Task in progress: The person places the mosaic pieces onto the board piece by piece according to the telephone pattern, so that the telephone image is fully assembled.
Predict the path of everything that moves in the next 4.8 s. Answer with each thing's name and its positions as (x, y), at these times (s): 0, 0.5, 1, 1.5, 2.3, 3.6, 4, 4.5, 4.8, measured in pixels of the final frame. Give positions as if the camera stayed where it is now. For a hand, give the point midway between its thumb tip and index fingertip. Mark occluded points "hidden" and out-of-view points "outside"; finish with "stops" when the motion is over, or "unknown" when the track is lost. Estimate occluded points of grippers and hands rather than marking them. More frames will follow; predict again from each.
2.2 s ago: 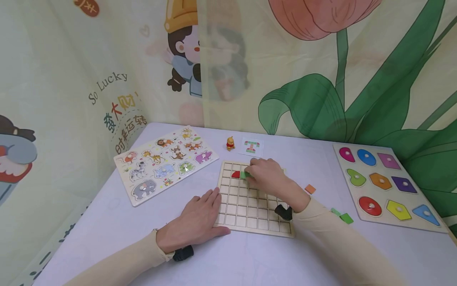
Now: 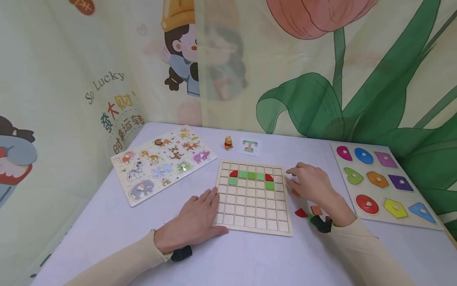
orange square tile: (308, 188) (308, 188) (307, 187) (302, 182) (253, 182) stops
right hand: (287, 180) (308, 190) (307, 191) (301, 186) (254, 185) (255, 184) (277, 184) (305, 197) (304, 199)

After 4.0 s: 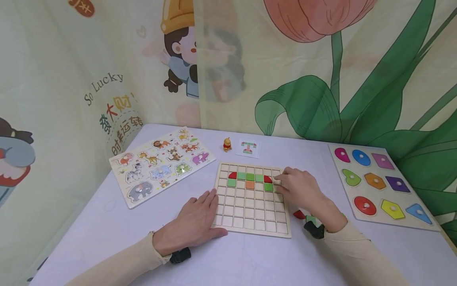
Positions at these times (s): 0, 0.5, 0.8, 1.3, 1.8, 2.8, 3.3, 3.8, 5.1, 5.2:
orange square tile: (294, 193) (294, 193) (294, 193) (294, 192) (292, 192) (249, 192) stops
right hand: (276, 186) (304, 199) (302, 200) (294, 196) (292, 195) (249, 194) (249, 196) (251, 195) (309, 213) (311, 213)

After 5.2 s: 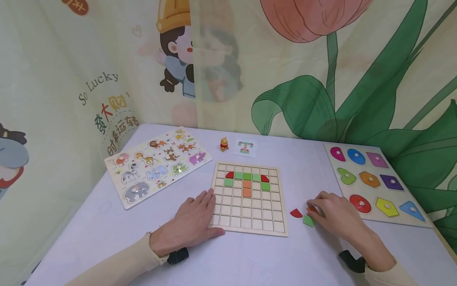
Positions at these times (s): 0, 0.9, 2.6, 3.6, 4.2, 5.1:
orange square tile: (311, 209) (312, 208) (246, 202) stops
right hand: (307, 212) (310, 212) (246, 205) (275, 202) (314, 217) (319, 224)

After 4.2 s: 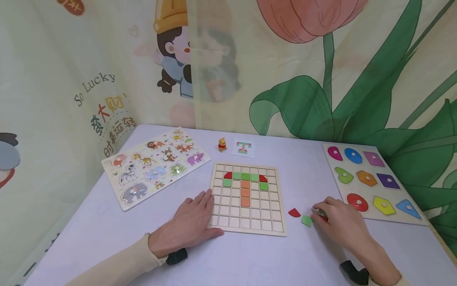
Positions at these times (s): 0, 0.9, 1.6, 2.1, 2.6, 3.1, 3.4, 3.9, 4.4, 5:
red quarter-circle tile: hidden (318, 217) (315, 214) (315, 214) (296, 203) (262, 198) (254, 200) stops
right hand: (312, 216) (317, 223) (312, 220) (313, 220) (293, 208) (260, 204) (253, 205) (251, 205) (251, 205) (280, 204)

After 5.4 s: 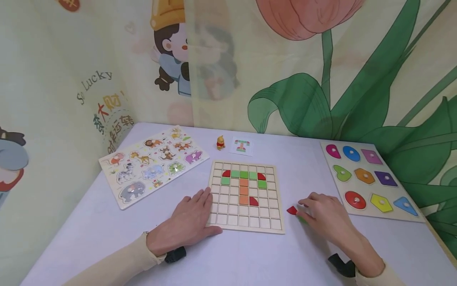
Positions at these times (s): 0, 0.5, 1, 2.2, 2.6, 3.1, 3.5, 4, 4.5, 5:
red quarter-circle tile: (292, 211) (292, 210) (291, 208) (291, 207) (290, 208) (290, 208) (277, 201) (242, 199) (233, 200) (233, 200)
right hand: (297, 213) (290, 214) (290, 212) (287, 211) (288, 211) (287, 211) (276, 204) (242, 202) (232, 203) (232, 203)

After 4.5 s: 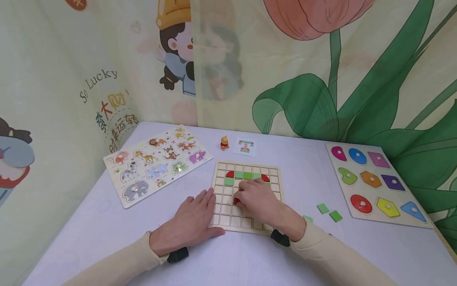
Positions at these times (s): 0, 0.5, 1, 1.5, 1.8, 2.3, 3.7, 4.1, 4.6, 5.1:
green square tile: (323, 208) (323, 208) (323, 208) (323, 208) (323, 208) (323, 207) (249, 201) (235, 208) stops
right hand: (236, 204) (235, 204) (250, 200) (301, 202) (319, 207) (321, 212) (248, 205) (234, 211) stops

